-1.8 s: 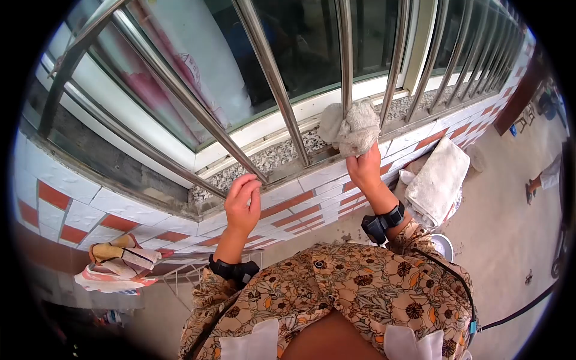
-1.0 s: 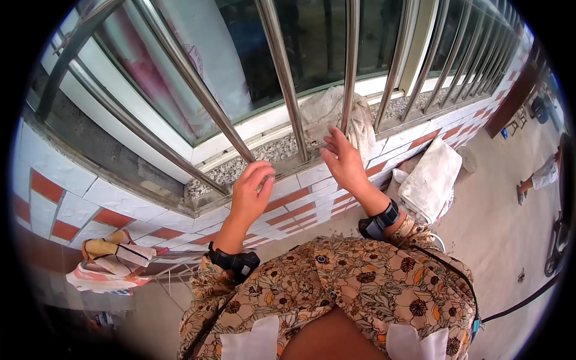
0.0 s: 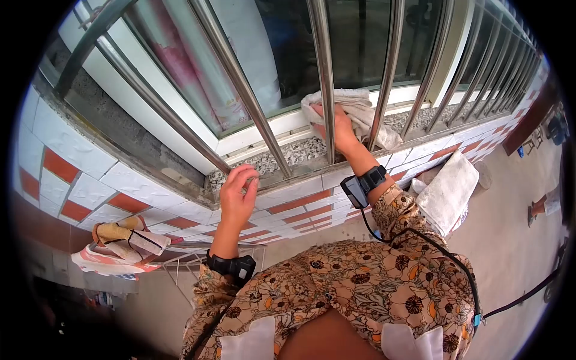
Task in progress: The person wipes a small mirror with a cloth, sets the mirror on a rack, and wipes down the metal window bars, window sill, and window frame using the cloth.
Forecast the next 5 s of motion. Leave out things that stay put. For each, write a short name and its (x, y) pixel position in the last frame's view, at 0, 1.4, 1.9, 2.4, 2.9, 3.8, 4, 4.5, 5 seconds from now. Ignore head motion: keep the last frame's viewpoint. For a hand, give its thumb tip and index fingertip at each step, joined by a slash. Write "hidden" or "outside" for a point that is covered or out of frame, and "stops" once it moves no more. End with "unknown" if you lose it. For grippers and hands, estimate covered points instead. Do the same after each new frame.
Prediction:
off-white cleaning cloth: (351, 112) (300, 125) (274, 136) (260, 142) (263, 148) (244, 161) (252, 156) (230, 198) (279, 237)
left hand: (255, 180)/(256, 173) (240, 190)/(241, 176) (238, 157)/(244, 141) (229, 146)/(236, 129) (228, 168)/(222, 157) (219, 148)/(212, 136) (226, 142)/(227, 131) (226, 222)/(231, 208) (270, 217)/(272, 202)
right hand: (319, 122)/(319, 102) (272, 140)/(264, 123) (284, 140)/(276, 123) (265, 144)/(251, 131) (296, 162)/(288, 153) (267, 199)/(259, 176) (296, 197)/(289, 182) (293, 211)/(287, 200) (286, 237)/(280, 209)

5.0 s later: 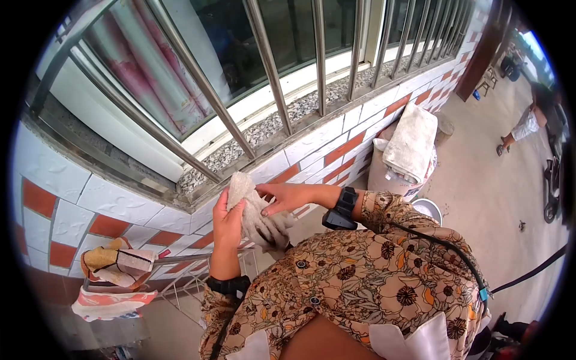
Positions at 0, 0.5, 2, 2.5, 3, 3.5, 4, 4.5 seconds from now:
off-white cleaning cloth: (258, 214) (379, 131) (362, 72) (367, 69) (363, 80) (340, 84) (354, 74) (356, 77)
left hand: (244, 198)/(242, 184) (365, 143)/(373, 122) (327, 102)/(314, 99) (327, 106)/(314, 100) (325, 108)/(315, 103) (326, 111)/(313, 101) (324, 117)/(313, 104) (325, 117)/(315, 104)
right hand: (265, 214)/(253, 192) (377, 127)/(368, 110) (352, 65)/(343, 59) (373, 55)/(363, 56) (367, 60)/(363, 50) (330, 72)/(320, 66) (350, 57)/(353, 59) (352, 60)/(354, 59)

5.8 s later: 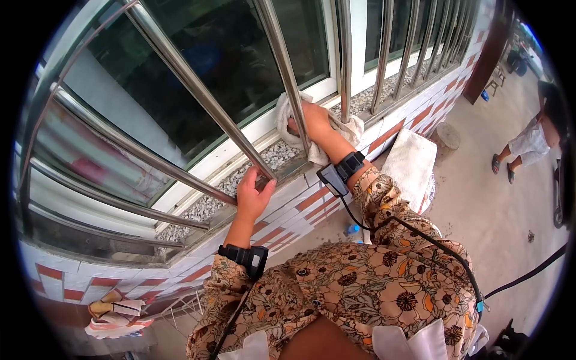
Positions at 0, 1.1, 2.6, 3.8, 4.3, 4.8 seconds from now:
off-white cleaning cloth: (315, 129) (280, 122) (259, 177) (169, 216) (168, 221) (170, 205)
left hand: (273, 181)/(264, 168) (252, 173)/(250, 162) (142, 241)/(144, 237) (138, 228)/(148, 218) (154, 240)/(143, 228) (157, 217)/(152, 207)
right hand: (297, 113)/(302, 99) (272, 124)/(264, 116) (265, 176)/(260, 168) (195, 205)/(197, 197) (174, 169)/(175, 165) (130, 154)/(129, 147)

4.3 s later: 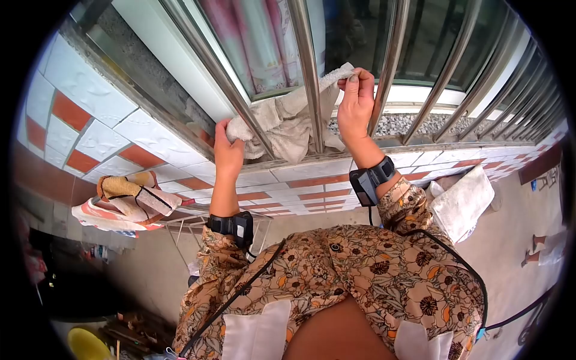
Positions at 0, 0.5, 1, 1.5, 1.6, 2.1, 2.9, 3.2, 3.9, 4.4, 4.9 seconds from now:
off-white cleaning cloth: (288, 121) (331, 103) (295, 118) (289, 109) (286, 107) (298, 110) (297, 117) stops
white-framed sliding glass window pane: (347, 40) (347, 40) (347, 40) (347, 40) (347, 40) (347, 40) (347, 40) (347, 40) (352, 24) (351, 26) (363, 30)
left hand: (243, 136)/(234, 117) (262, 114)/(260, 101) (252, 109)/(248, 99) (249, 113)/(243, 98) (244, 109)/(241, 100) (292, 130)/(277, 110) (273, 101)/(251, 77) (263, 102)/(243, 79) (234, 101)/(214, 86) (254, 87)/(220, 71) (237, 77)/(228, 66)
right hand: (351, 75)/(350, 72) (403, 30)/(410, 26) (346, 92)/(342, 82) (338, 99)/(339, 89) (340, 99)/(341, 87) (311, 122)/(324, 105) (347, 123)/(349, 112) (470, 111)/(472, 107) (454, 107)/(461, 95) (460, 98)/(463, 100) (456, 131)/(461, 132)

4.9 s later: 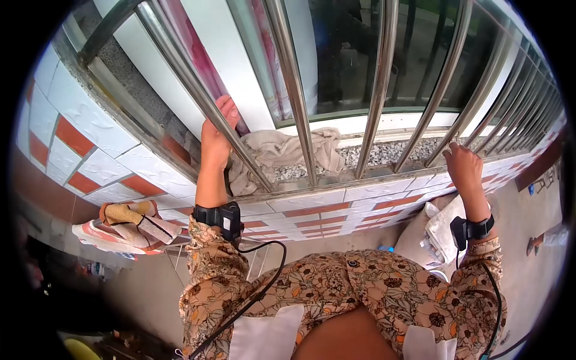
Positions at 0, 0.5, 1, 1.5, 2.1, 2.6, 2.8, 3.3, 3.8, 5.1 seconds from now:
off-white cleaning cloth: (281, 153) (281, 153) (281, 153) (297, 146) (323, 144) stops
white-framed sliding glass window pane: (356, 58) (407, 68) (400, 73) (400, 73) (400, 73) (400, 73) (408, 69) (458, 84) (471, 91) (452, 78)
left hand: (236, 109)/(226, 97) (268, 102)/(282, 86) (300, 155)/(296, 148) (315, 144)/(309, 147) (283, 134)/(282, 128) (302, 95)/(289, 93) (302, 93)/(295, 91) (383, 90)/(386, 92) (369, 90)/(368, 87) (407, 85)/(385, 82)
right hand: (447, 152)/(452, 152) (333, 199)/(339, 195) (413, 177)/(415, 175) (403, 175)/(406, 173) (402, 156)/(405, 154) (467, 134)/(476, 124) (440, 131)/(444, 120) (450, 157)/(451, 153) (466, 156)/(467, 153) (483, 190)/(485, 186)

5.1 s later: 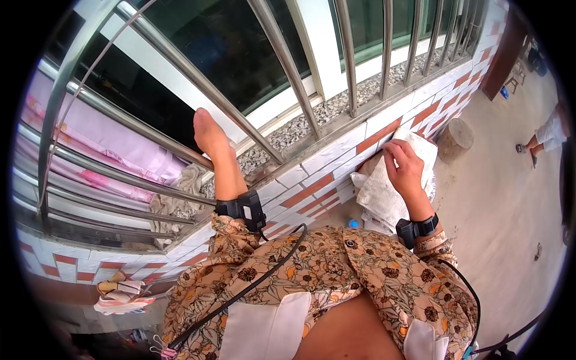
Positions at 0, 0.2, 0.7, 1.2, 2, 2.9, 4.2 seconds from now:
off-white cleaning cloth: (180, 200) (180, 200) (180, 200) (180, 200) (180, 200) (180, 186) (173, 198)
white-framed sliding glass window pane: (261, 49) (261, 53) (342, 50) (323, 20) stops
left hand: (204, 107)/(199, 112) (203, 111)/(204, 109) (256, 71)/(262, 67) (227, 174)/(234, 158) (158, 228)/(156, 221) (171, 219)/(175, 208) (167, 246)/(165, 241)
right hand: (387, 151)/(385, 146) (377, 156)/(374, 153) (360, 173)/(358, 170) (321, 184)/(315, 182) (203, 192)/(193, 184) (194, 184)/(203, 173) (158, 220)/(152, 211)

